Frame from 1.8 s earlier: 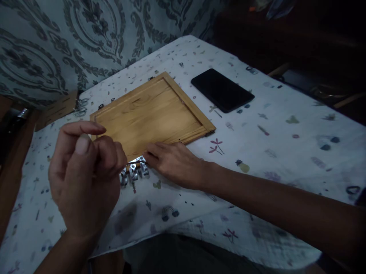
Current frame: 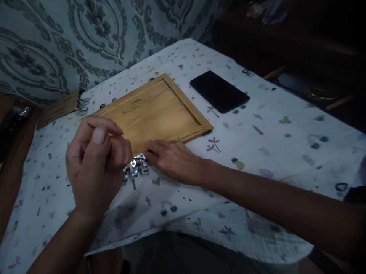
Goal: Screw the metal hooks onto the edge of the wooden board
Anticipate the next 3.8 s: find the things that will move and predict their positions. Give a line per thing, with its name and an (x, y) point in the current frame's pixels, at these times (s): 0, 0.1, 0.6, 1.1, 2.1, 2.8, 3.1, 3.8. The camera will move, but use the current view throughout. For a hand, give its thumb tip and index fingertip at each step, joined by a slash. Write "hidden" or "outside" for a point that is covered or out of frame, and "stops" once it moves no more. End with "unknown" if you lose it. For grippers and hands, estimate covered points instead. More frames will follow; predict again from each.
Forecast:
yellow and black screwdriver: (109, 151) (110, 152) (112, 150) (112, 149) (112, 148) (95, 163) (96, 162) (98, 159)
left hand: (110, 122)/(123, 137) (113, 123)/(127, 138) (128, 125)/(134, 129) (110, 107)/(124, 122) (131, 125)/(149, 137) (109, 143)/(111, 152) unknown

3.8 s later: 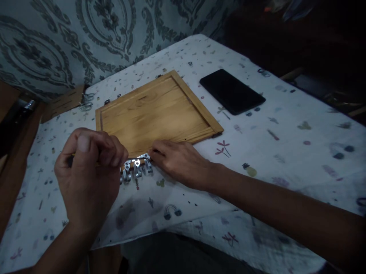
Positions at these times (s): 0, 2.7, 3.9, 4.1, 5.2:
yellow and black screwdriver: (103, 159) (90, 162) (136, 132) (128, 136) (118, 142)
left hand: (95, 128)/(109, 152) (111, 140)/(109, 156) (152, 178)/(142, 160) (151, 172)/(144, 161) (151, 172)/(144, 161)
right hand: (156, 158)/(155, 157) (153, 160)/(152, 154) (133, 66)/(144, 136) (112, 80)/(139, 145) (100, 101)/(112, 132)

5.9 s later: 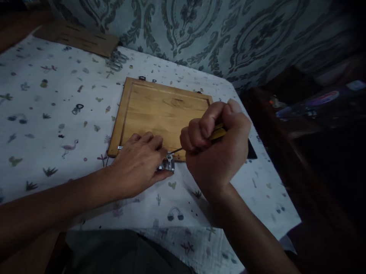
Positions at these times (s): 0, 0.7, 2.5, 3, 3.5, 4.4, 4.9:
yellow and black screwdriver: (210, 136) (212, 139) (258, 221) (261, 226) (270, 211) (206, 143) (206, 143)
right hand: (241, 77)/(217, 135) (238, 88)/(213, 137) (310, 211)/(259, 219) (298, 210)/(258, 220) (314, 197)/(260, 206) (206, 107)/(203, 126) (210, 109)/(203, 125)

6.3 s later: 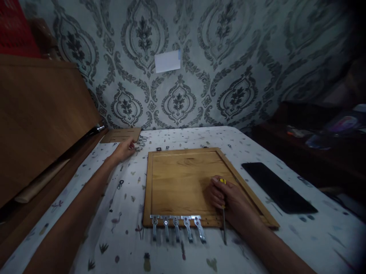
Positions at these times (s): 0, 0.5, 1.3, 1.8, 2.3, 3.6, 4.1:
yellow and black screwdriver: (223, 207) (226, 208) (253, 255) (251, 270) (244, 263) (238, 255) (233, 253)
silver metal hook: hidden (144, 143) (212, 221) (215, 228) (211, 227) (209, 225) (208, 225)
left hand: (137, 147)/(137, 143) (145, 142)/(146, 141) (212, 214)/(205, 211) (207, 212)/(205, 216) (204, 214)/(205, 219) (201, 216)/(199, 219) (199, 215)/(197, 219)
right hand: (210, 177)/(215, 185) (213, 178)/(219, 188) (216, 234)/(224, 247) (211, 235)/(220, 244) (208, 234)/(219, 247) (206, 232)/(218, 245) (204, 231)/(217, 246)

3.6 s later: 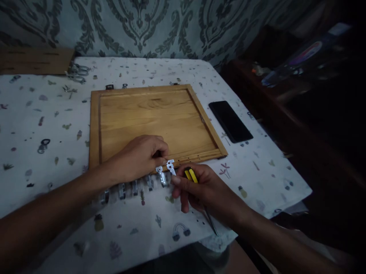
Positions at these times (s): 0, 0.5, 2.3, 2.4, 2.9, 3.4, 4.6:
yellow and black screwdriver: (197, 190) (194, 190) hidden (237, 143) (209, 153) (195, 182) (192, 182)

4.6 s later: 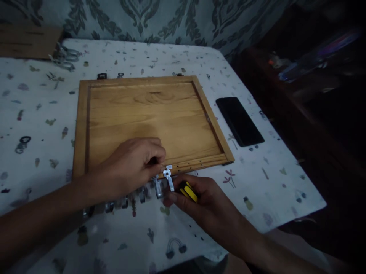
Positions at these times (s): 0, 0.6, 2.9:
left hand: (161, 164)/(154, 173) (163, 163)/(160, 176) (164, 155)/(158, 161)

